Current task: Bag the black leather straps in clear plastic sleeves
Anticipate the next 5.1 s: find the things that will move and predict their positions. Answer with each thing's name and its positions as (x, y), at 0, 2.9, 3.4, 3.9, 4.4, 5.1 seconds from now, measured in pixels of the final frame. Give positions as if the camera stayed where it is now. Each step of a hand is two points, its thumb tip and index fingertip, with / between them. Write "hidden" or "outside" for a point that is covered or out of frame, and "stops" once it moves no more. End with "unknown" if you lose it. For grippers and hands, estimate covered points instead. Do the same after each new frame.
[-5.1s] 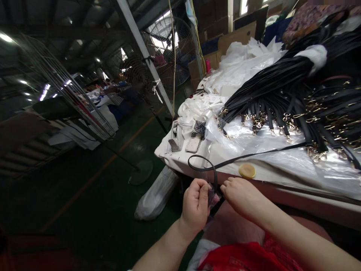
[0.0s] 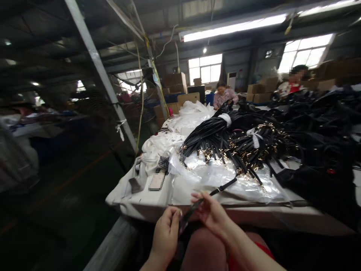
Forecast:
black leather strap with gold clasp: (192, 210) hidden (203, 174) (231, 175) (238, 181) (279, 175)

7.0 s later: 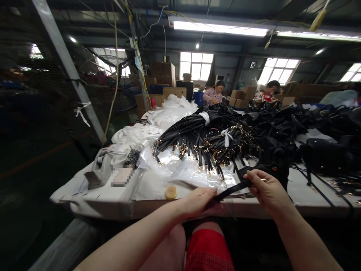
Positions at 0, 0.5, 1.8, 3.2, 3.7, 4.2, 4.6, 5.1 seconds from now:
black leather strap with gold clasp: (225, 194) (243, 189) (189, 207) hidden hidden (96, 212) (132, 198) (193, 184)
thread snips with white cloth wrap: hidden hidden hidden hidden hidden hidden (182, 164) (211, 178)
left hand: (220, 187)/(223, 206) (249, 187)/(239, 199) (186, 215)/(186, 224) unknown
right hand: (246, 173)/(248, 179) (251, 173)/(248, 171) (209, 184)/(209, 182) (92, 171)/(98, 170) (117, 148)/(120, 149) (104, 150)/(108, 149) (184, 158)/(187, 159) (212, 182)/(211, 178)

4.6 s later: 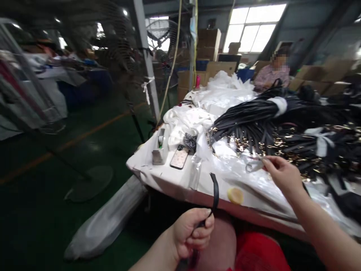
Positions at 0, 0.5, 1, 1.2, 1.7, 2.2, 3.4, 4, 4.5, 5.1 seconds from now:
black leather strap with gold clasp: (215, 199) (314, 215) (358, 230) outside (353, 240) outside outside outside outside outside
thread snips with white cloth wrap: (255, 166) (291, 194) (317, 202) (349, 232) outside outside outside outside outside outside
left hand: (211, 214)/(207, 227) (313, 220)/(305, 229) outside outside outside outside outside outside outside outside
right hand: (263, 160)/(261, 160) (296, 200)/(290, 193) (327, 211)/(310, 203) (354, 236)/(330, 234) outside/(324, 262) outside outside outside outside outside

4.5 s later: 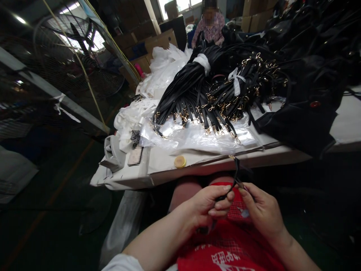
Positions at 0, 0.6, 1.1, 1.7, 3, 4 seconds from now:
black leather strap with gold clasp: (228, 191) (230, 193) (234, 182) (234, 187) (234, 192) (237, 191)
thread snips with white cloth wrap: (244, 192) (248, 194) (261, 190) (253, 192) (256, 199) (260, 198)
left hand: (233, 189)/(231, 199) (235, 190)/(233, 201) (234, 189)/(240, 183) (230, 195)/(244, 190) (226, 195)/(243, 196) (228, 195)/(245, 195)
right hand: (240, 191)/(234, 188) (245, 193)/(238, 193) (256, 195)/(252, 194) (249, 194)/(246, 202) (253, 200)/(250, 208) (255, 198)/(253, 209)

